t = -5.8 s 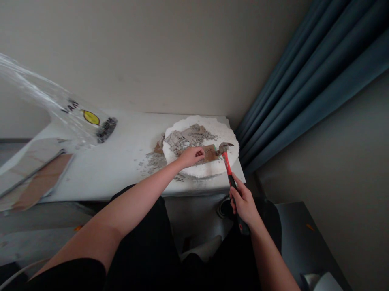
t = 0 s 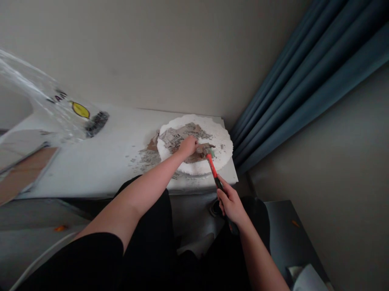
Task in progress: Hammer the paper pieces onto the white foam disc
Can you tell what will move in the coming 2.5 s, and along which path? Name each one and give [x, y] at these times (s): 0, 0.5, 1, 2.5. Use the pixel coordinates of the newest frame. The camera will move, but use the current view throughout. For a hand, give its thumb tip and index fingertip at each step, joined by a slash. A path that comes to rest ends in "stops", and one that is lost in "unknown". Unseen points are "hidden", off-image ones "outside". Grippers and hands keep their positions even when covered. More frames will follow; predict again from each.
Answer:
left hand: [198, 144]/[197, 147] [199, 148]/[198, 148] [201, 155]/[198, 154] [202, 157]/[201, 156]

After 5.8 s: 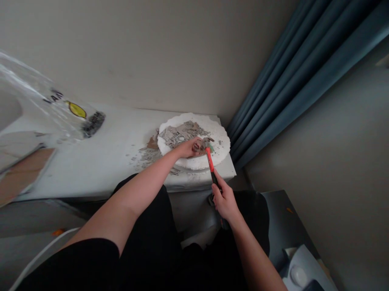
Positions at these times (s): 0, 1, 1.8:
claw hammer with red and black handle: [214, 176] [223, 170] [216, 144]
left hand: [199, 153]/[202, 142] [197, 152]/[202, 152] [200, 167]/[202, 154]
right hand: [213, 186]/[214, 170] [220, 176]/[223, 164] [215, 152]/[216, 144]

